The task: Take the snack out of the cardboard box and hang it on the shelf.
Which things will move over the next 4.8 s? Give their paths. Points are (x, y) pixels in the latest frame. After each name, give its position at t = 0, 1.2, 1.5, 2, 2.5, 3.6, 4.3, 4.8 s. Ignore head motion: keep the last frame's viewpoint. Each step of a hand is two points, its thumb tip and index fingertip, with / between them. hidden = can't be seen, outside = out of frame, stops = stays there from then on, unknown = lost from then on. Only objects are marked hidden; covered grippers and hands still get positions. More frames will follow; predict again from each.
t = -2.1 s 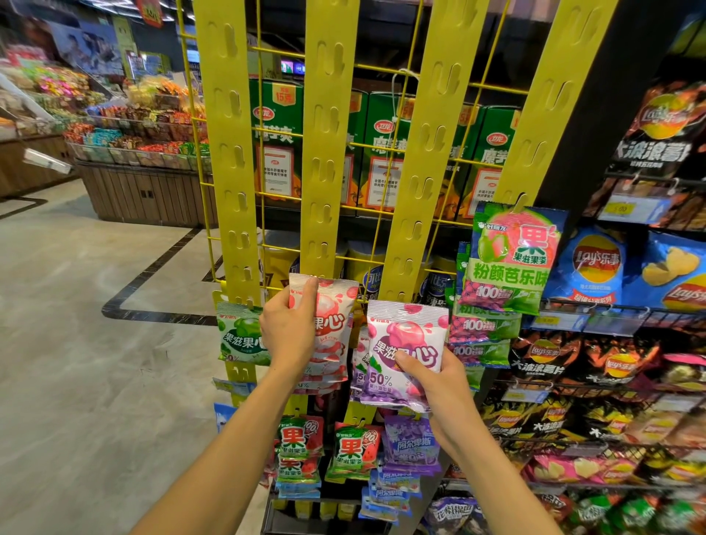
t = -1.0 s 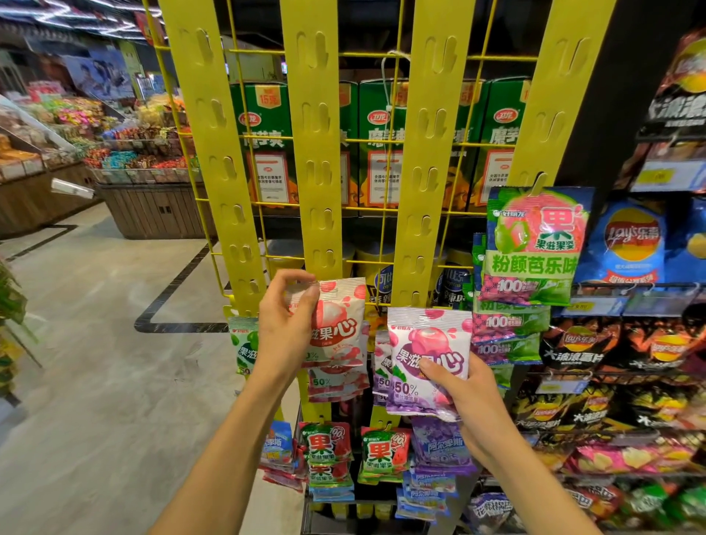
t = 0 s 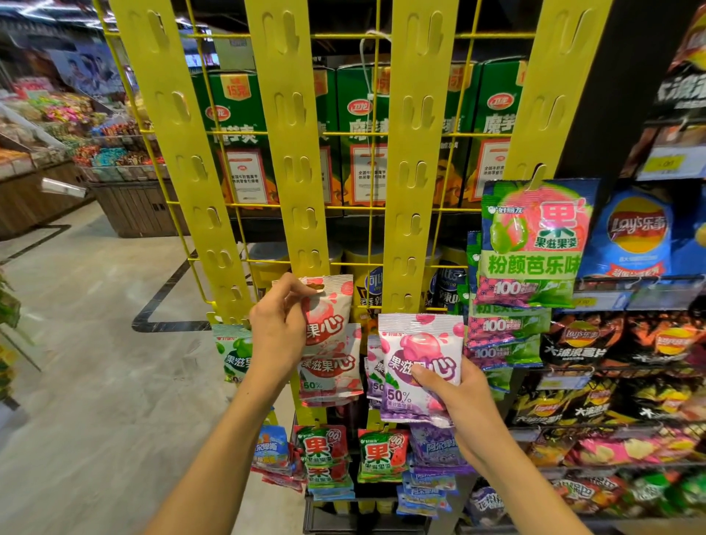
pink and white candy bag: (323, 315) (330, 324) (329, 325) (331, 323) (333, 328) (314, 343) stops
purple and white candy bag: (420, 367) (419, 374) (423, 379) (421, 381) (419, 382) (401, 337) (401, 357) (410, 353)
left hand: (295, 297)/(309, 298) (301, 298)/(321, 300) (298, 296)/(319, 299) (299, 297)/(320, 297) (299, 303)/(321, 304) (296, 302)/(276, 296) (288, 310)/(289, 322) (298, 354)/(276, 362)
right hand: (412, 366)/(414, 349) (412, 373)/(412, 355) (413, 378)/(415, 357) (411, 380)/(411, 360) (410, 380)/(410, 361) (393, 326)/(395, 307) (396, 351)/(398, 340) (399, 389)/(406, 383)

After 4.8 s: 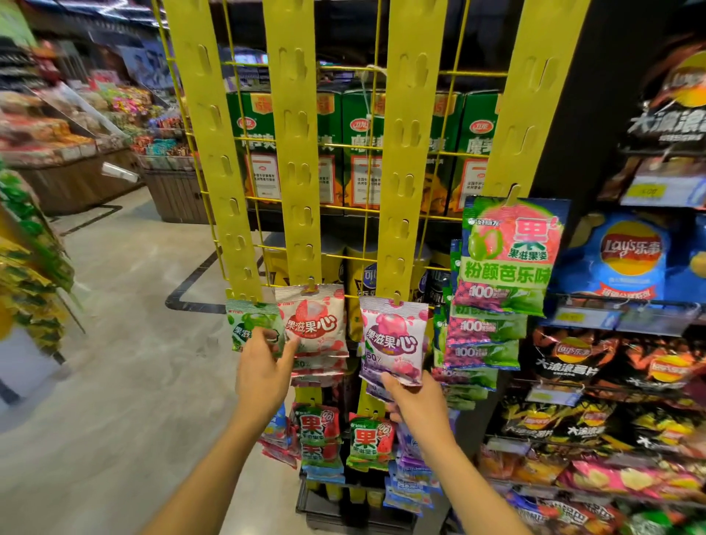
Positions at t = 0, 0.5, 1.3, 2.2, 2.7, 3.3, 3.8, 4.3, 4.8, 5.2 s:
purple and white candy bag: (393, 341) (387, 325) stops
left hand: (298, 332)/(279, 337) (299, 404)/(289, 390) outside/(546, 474) outside outside outside outside outside outside outside
right hand: (383, 374)/(391, 370) (421, 411)/(433, 397) outside outside outside outside outside outside outside outside

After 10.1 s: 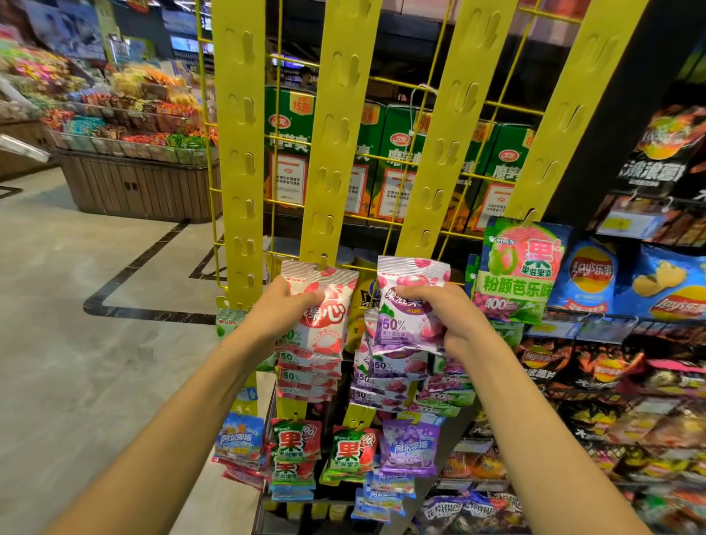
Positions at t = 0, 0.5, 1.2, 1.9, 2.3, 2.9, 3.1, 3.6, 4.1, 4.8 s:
pink and white candy bag: (316, 307) (318, 306) (315, 308) (314, 303) (314, 300) (333, 304) (333, 305) (323, 300) stops
purple and white candy bag: (409, 304) (408, 309) (406, 308) (407, 312) (400, 320) (404, 310) (405, 309) (411, 309) (412, 295) (403, 327)
left hand: (326, 290)/(308, 291) (328, 289)/(312, 290) (326, 291)/(307, 291) (302, 267)/(294, 287) (308, 270)/(283, 275) (358, 272)/(353, 260) (358, 270)/(357, 264) (321, 326)/(336, 285) (336, 329)/(338, 281) (337, 330)/(340, 280)
right hand: (393, 285)/(400, 285) (419, 273)/(402, 284) (430, 262)/(424, 303) (428, 271)/(429, 309) (420, 279)/(426, 318) (428, 266)/(435, 308) (431, 266)/(441, 307) (438, 266)/(447, 308) (435, 254)/(436, 295) (418, 279)/(445, 275)

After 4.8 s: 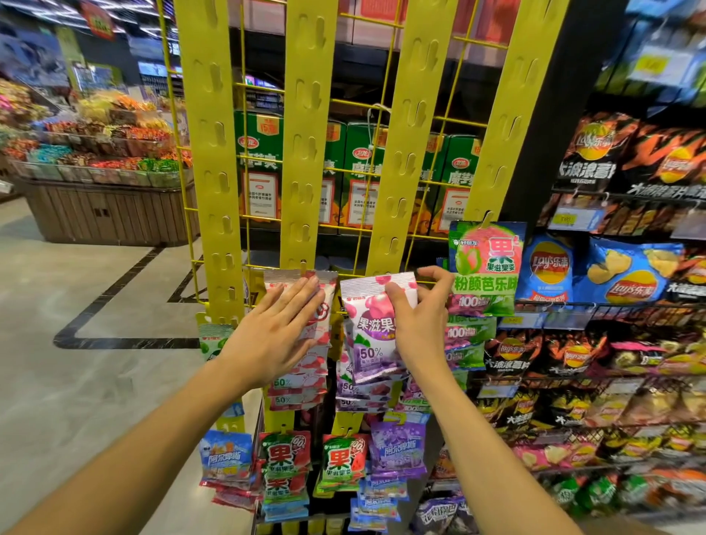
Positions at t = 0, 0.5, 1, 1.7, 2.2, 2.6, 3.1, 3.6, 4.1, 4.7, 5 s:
purple and white candy bag: (378, 327) (391, 315) (392, 313) (384, 297) (383, 295) (382, 303) (385, 300) (384, 292) (379, 300) stops
right hand: (389, 280)/(414, 274) (393, 291)/(398, 275) (397, 291)/(396, 276) (388, 271)/(390, 255) (389, 276)/(391, 259) (390, 278)/(388, 273) (386, 274)/(392, 276) (384, 275)/(389, 273) (384, 273)/(386, 272) (383, 271)/(382, 270) (383, 281)/(383, 278)

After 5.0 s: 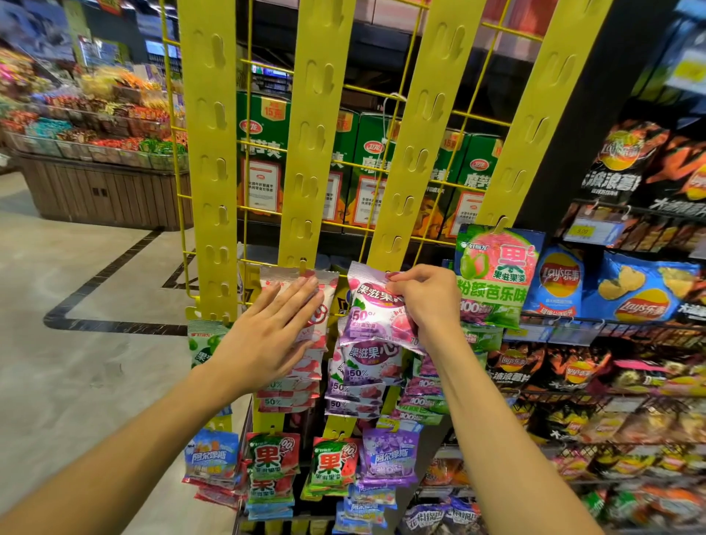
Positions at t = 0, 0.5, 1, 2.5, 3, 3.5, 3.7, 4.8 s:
purple and white candy bag: (381, 307) (388, 323) (383, 302) (377, 333) (385, 323) (390, 346) (390, 346) hidden
left hand: (312, 337)/(315, 288) (311, 337)/(314, 287) (312, 337)/(316, 288) (311, 339)/(314, 290) (304, 351)/(304, 299) (302, 414)/(304, 343) (313, 495)/(319, 411) outside
right hand: (385, 286)/(386, 283) (394, 289)/(399, 293) (391, 279)/(396, 280) (386, 299)/(391, 301) (390, 325)/(388, 291) (410, 402)/(419, 342) (454, 496)/(468, 421) outside

